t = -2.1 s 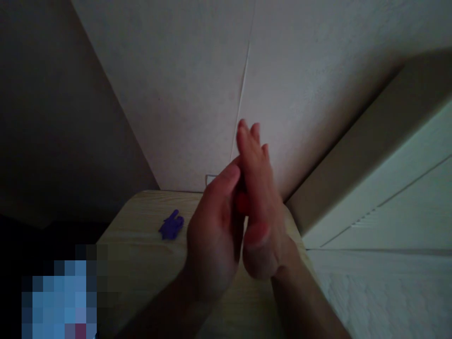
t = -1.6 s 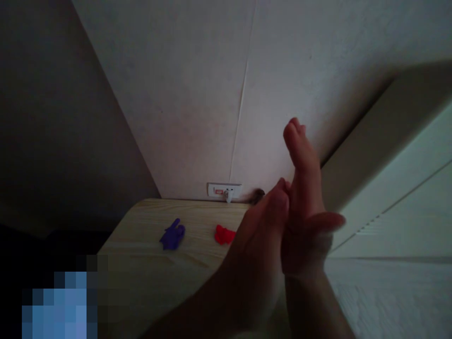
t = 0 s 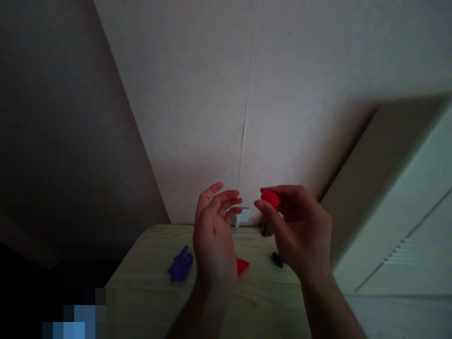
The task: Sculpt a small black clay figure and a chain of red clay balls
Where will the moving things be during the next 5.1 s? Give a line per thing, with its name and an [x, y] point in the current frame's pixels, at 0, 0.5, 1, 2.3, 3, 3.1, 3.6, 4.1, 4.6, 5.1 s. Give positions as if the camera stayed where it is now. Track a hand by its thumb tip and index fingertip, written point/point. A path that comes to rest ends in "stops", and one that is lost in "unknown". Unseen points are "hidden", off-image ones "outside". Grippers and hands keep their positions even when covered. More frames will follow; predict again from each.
red clay ball: [270, 199] [251, 228] [260, 277] [271, 282] [274, 285] [275, 286] [277, 288] hidden hidden hidden
left hand: [217, 195]/[222, 186] [225, 227]/[223, 220] [230, 259]/[233, 256] [229, 259]/[235, 257] [225, 255]/[230, 252] [225, 254]/[229, 252] [225, 255]/[229, 252] [226, 255]/[230, 251] [223, 253]/[227, 250] [223, 253]/[226, 250]
right hand: [257, 202]/[266, 190] [258, 220]/[248, 226] [260, 262]/[260, 274] [257, 275]/[265, 276] [258, 269]/[262, 287] [263, 262]/[267, 286] [267, 262]/[272, 284] [268, 259]/[284, 286] [268, 260]/[279, 291] [267, 260]/[277, 290]

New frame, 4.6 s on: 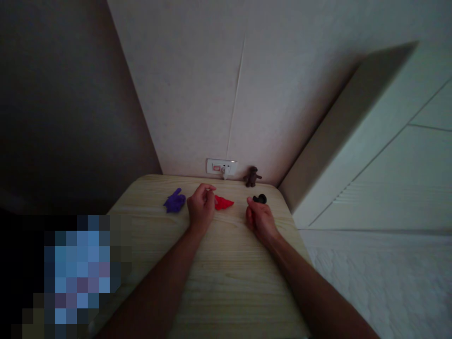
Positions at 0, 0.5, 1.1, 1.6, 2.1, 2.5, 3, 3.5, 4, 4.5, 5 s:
red clay ball: hidden hidden [251, 217] [246, 218] [241, 218] [243, 213] [240, 211] [229, 217] [225, 217] stops
irregular lump of red clay: [223, 202] [223, 202] [223, 202] [223, 202] [223, 202] [223, 202] [223, 202] [223, 202] [227, 201] [236, 198] [231, 199]
left hand: [212, 192]/[215, 190] [211, 192]/[214, 190] [211, 192]/[214, 190] [211, 192]/[215, 191] [211, 192]/[214, 191] [211, 192]/[214, 191] [211, 192]/[214, 191] [209, 192]/[212, 188] [219, 197]/[222, 196] [231, 195]/[232, 190] [238, 204]/[234, 198]
right hand: [248, 196]/[254, 217] [247, 195]/[253, 216] [246, 196]/[250, 218] [248, 196]/[254, 218] [238, 203]/[234, 207] [243, 211]/[237, 210] [242, 200]/[237, 214] [226, 222]/[225, 214] [226, 220]/[225, 211] [239, 203]/[241, 191] [237, 207]/[235, 201]

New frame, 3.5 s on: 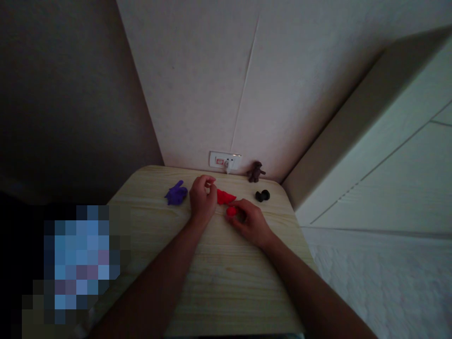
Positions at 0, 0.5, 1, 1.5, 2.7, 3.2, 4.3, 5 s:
irregular lump of red clay: [225, 197] [229, 195] [239, 193] [235, 194] [231, 196] [222, 193] [234, 193] [235, 200]
small piece of red clay: hidden hidden hidden hidden hidden [250, 194] hidden [254, 205]
left hand: [212, 186]/[215, 182] [222, 191]/[225, 190] [235, 190]/[235, 185] [242, 199]/[238, 193] [240, 200]/[239, 198] [227, 187]/[223, 185] [241, 199]/[238, 187] [247, 202]/[243, 198]
right hand: [228, 217]/[227, 209] [229, 214]/[228, 206] [243, 198]/[244, 186] [240, 202]/[238, 196] [240, 199]/[242, 201] [254, 191]/[251, 191] [245, 195]/[241, 195] [240, 202]/[243, 206]

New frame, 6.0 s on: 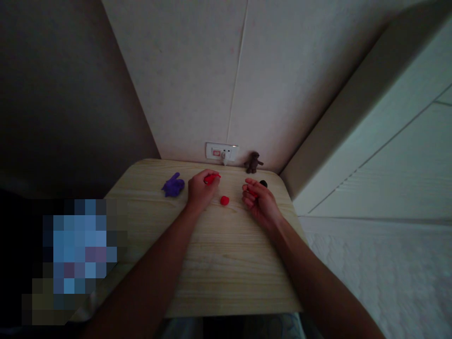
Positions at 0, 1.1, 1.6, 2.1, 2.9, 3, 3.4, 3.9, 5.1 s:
small piece of red clay: [250, 191] hidden hidden [244, 152] [226, 145] [230, 144] [239, 137] [252, 112] [262, 126]
left hand: [217, 178]/[219, 175] [209, 167]/[216, 168] [231, 137]/[259, 140] [236, 111]/[266, 115] [223, 111]/[244, 123] [223, 107]/[245, 131] [233, 107]/[253, 112] [262, 107]/[255, 109] [264, 123]/[257, 113]
right hand: [247, 186]/[248, 180] [244, 184]/[245, 178] [240, 156]/[232, 136] [260, 113]/[253, 89] [287, 107]/[273, 105] [286, 104]/[271, 105] [266, 103]/[257, 103] [269, 107]/[264, 107] [273, 111]/[262, 130]

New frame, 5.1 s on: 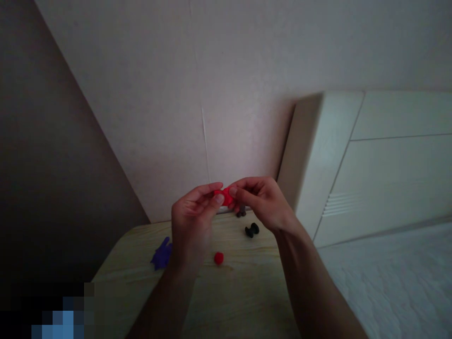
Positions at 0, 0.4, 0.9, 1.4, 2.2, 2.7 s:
small piece of red clay: [225, 197] [222, 186] [221, 201] [222, 242] [226, 249] [226, 254]
left hand: [227, 193]/[221, 185] [223, 189]/[215, 183] [223, 196]/[217, 187] [226, 242]/[223, 238] [227, 253]/[227, 248] [226, 252]/[226, 254]
right hand: [227, 191]/[227, 199] [219, 194]/[223, 188] [222, 206]/[230, 192] [219, 244]/[224, 242] [226, 254]/[224, 252] [228, 255]/[234, 250]

